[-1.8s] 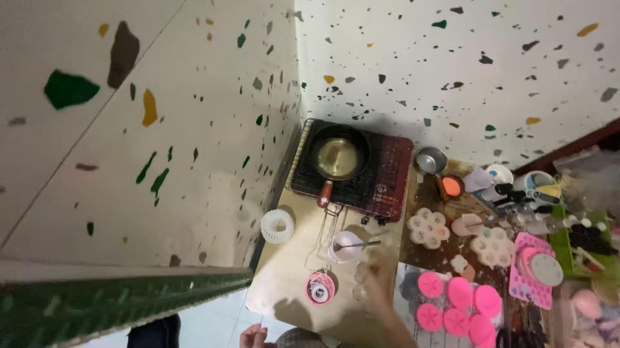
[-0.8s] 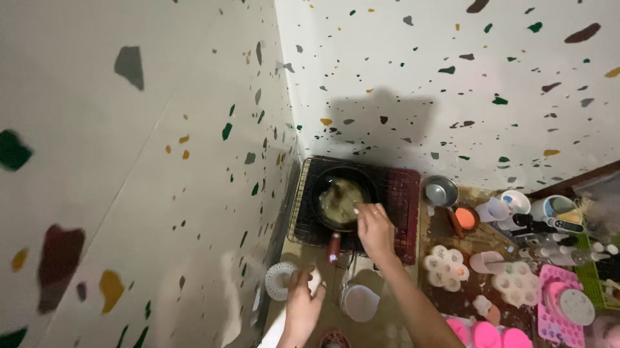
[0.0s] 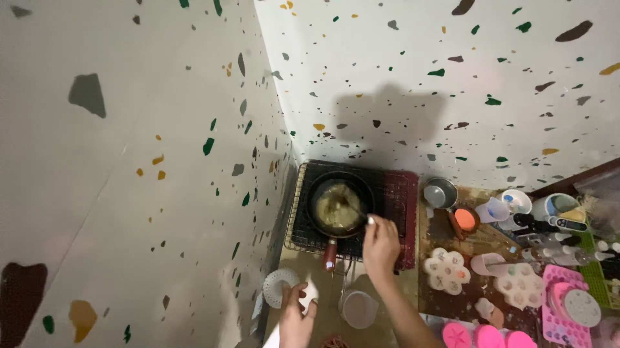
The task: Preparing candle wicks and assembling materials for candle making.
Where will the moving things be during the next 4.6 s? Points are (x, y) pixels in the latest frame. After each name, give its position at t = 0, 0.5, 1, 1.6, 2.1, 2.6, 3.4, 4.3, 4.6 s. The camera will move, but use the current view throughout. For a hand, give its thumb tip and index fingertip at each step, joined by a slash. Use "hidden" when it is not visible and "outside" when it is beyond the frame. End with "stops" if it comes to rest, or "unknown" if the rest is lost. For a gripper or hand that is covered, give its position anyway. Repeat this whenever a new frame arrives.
metal spoon: (353, 210) (343, 214) (357, 205) (346, 211) (348, 231) (364, 201) (367, 197) (342, 227) (354, 199)
left hand: (312, 304)/(305, 286) (311, 306)/(304, 290) (307, 308)/(300, 292) (307, 316)/(301, 299) (306, 317)/(299, 299) (300, 313)/(293, 297) (301, 318)/(294, 303) stops
right hand: (373, 222)/(371, 217) (361, 227)/(360, 221) (377, 215)/(377, 211) (360, 216)/(359, 210) (364, 239)/(361, 233) (380, 210)/(380, 205) (384, 209)/(384, 201) (362, 234)/(359, 228) (368, 211)/(366, 203)

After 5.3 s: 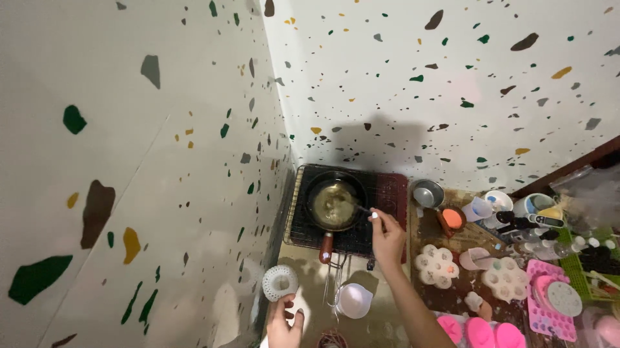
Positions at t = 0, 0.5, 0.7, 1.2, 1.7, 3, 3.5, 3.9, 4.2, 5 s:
metal spoon: (357, 206) (344, 217) (355, 208) (341, 220) (350, 196) (356, 240) (382, 302) (361, 314) (366, 296) (362, 298)
left hand: (300, 312)/(293, 297) (302, 313)/(294, 297) (300, 313)/(294, 297) (302, 313)/(295, 296) (300, 313)/(294, 297) outside/(294, 329) outside/(294, 347) outside outside outside
right hand: (375, 216)/(372, 209) (361, 226)/(359, 220) (372, 221)/(371, 214) (362, 232)/(358, 224) (360, 207)/(361, 201) (363, 264)/(364, 252) (414, 316)/(408, 307) (379, 321)/(380, 313) (359, 333)/(367, 315) (343, 319)/(373, 304)

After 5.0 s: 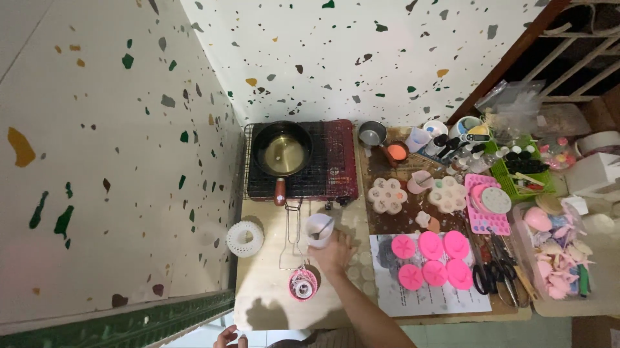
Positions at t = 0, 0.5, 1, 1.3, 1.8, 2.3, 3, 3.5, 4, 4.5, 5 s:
metal spoon: (324, 228) (366, 214) stops
translucent plastic pouring cup: (319, 230) (357, 221) stops
white roll of glue dots: (303, 287) (303, 287) (303, 287) (303, 287) (304, 293) (301, 295) (324, 289) (297, 324) (280, 343) (274, 339) (295, 324)
left hand: (243, 331)/(232, 324) (263, 314)/(255, 304) (299, 289)/(290, 279) (293, 290)/(289, 282) (297, 279)/(296, 279) (301, 290)/(296, 286) (301, 273)/(299, 269) (296, 315)/(299, 313) (279, 332)/(274, 333) (271, 330)/(269, 328) (299, 308)/(302, 301)
right hand: (309, 250)/(333, 231) (346, 239)/(366, 223) (362, 278)/(362, 275) (311, 286)/(314, 284) (306, 292)/(311, 287) (307, 291)/(308, 285) (328, 287)/(331, 286) (303, 322)/(303, 319) (302, 286)/(304, 284) (300, 289)/(299, 288) (313, 302)/(311, 298)

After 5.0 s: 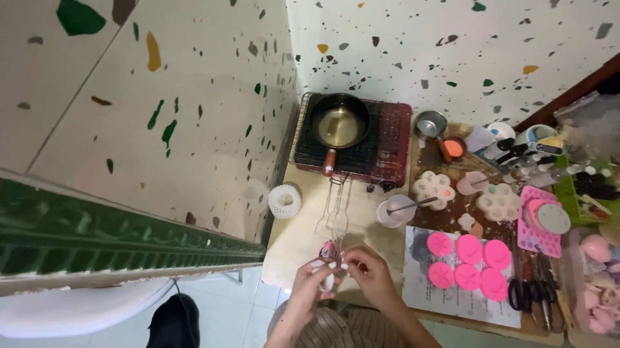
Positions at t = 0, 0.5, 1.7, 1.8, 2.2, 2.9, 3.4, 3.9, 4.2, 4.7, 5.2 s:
white roll of glue dots: (325, 279) (362, 273) (381, 255) (378, 256) (375, 269) (365, 266) (372, 269) (369, 271) (372, 273) (318, 266) (315, 296)
short candle wick with metal tab: (340, 257) (378, 259) (409, 263) (407, 262) (398, 260) (394, 250) (392, 250) (399, 254) (405, 256) hidden hidden
left hand: (330, 267)/(334, 262) (370, 257)/(374, 260) (375, 262)/(383, 225) (376, 269)/(379, 222) (384, 285)/(388, 229) (366, 284)/(362, 222) (377, 285)/(369, 227) (374, 289)/(373, 225) (377, 290)/(376, 225) (319, 250)/(331, 247) (321, 274)/(321, 268)
right hand: (345, 265)/(344, 261) (381, 266)/(387, 257) (413, 268)/(412, 262) (409, 280)/(410, 274) (402, 266)/(400, 260) (400, 258)/(399, 250) (400, 258)/(404, 248) (406, 259)/(400, 253) (415, 260)/(402, 256) (409, 239)/(406, 236) (368, 243)/(368, 242)

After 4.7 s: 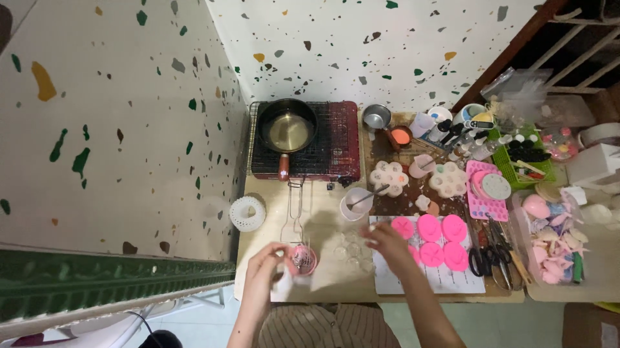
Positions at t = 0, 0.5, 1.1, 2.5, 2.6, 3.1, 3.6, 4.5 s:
white roll of glue dots: (280, 274) (285, 304) (313, 282) (333, 293) (332, 292) (324, 273) (274, 279) (248, 288)
short candle wick with metal tab: hidden hidden (325, 250) (345, 256) (343, 254) (330, 244) (336, 234) hidden
left hand: (280, 258)/(291, 253) (288, 281)/(288, 275) (315, 251)/(323, 239) (336, 260)/(349, 248) (334, 260)/(347, 247) (325, 240)/(337, 248) (258, 279)/(268, 261) (236, 294)/(239, 271)
right hand: (370, 230)/(367, 227) (335, 240)/(336, 240) (343, 258)/(338, 251) (351, 263)/(353, 254) (350, 261)/(352, 251) (337, 250)/(338, 241) (338, 235)/(337, 233) (301, 268)/(297, 262)

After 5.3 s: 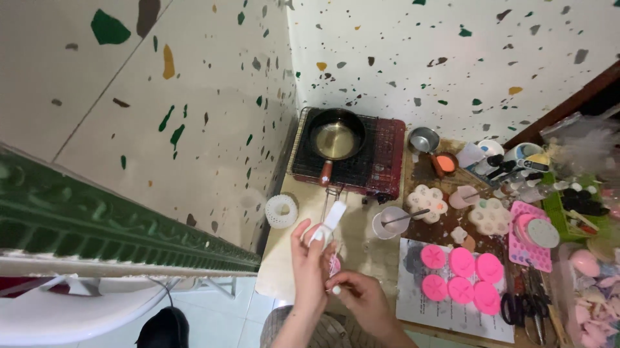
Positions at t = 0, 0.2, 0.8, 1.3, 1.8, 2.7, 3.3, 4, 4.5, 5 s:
white roll of glue dots: (321, 235) (335, 233) (364, 240) (367, 241) (366, 267) (366, 271) (373, 264) (358, 265) (300, 256) (292, 284)
short candle wick with metal tab: (328, 289) (346, 287) (361, 303) (382, 283) (402, 263) (392, 263) (396, 250) (389, 256) (394, 258) (380, 257)
left hand: (317, 238)/(309, 222) (333, 235)/(321, 214) (360, 241)/(346, 217) (368, 249)/(345, 216) (380, 283)/(366, 228) (379, 288)/(363, 236) (388, 281)/(366, 229) (368, 282)/(360, 223) (305, 260)/(304, 243) (284, 259)/(298, 270)
right hand: (336, 290)/(331, 285) (346, 293)/(348, 281) (366, 308)/(365, 299) (384, 298)/(380, 292) (408, 270)/(405, 263) (397, 270)/(403, 260) (403, 259)/(408, 252) (397, 264)/(391, 256) (397, 260)/(398, 255) (381, 257)/(381, 254)

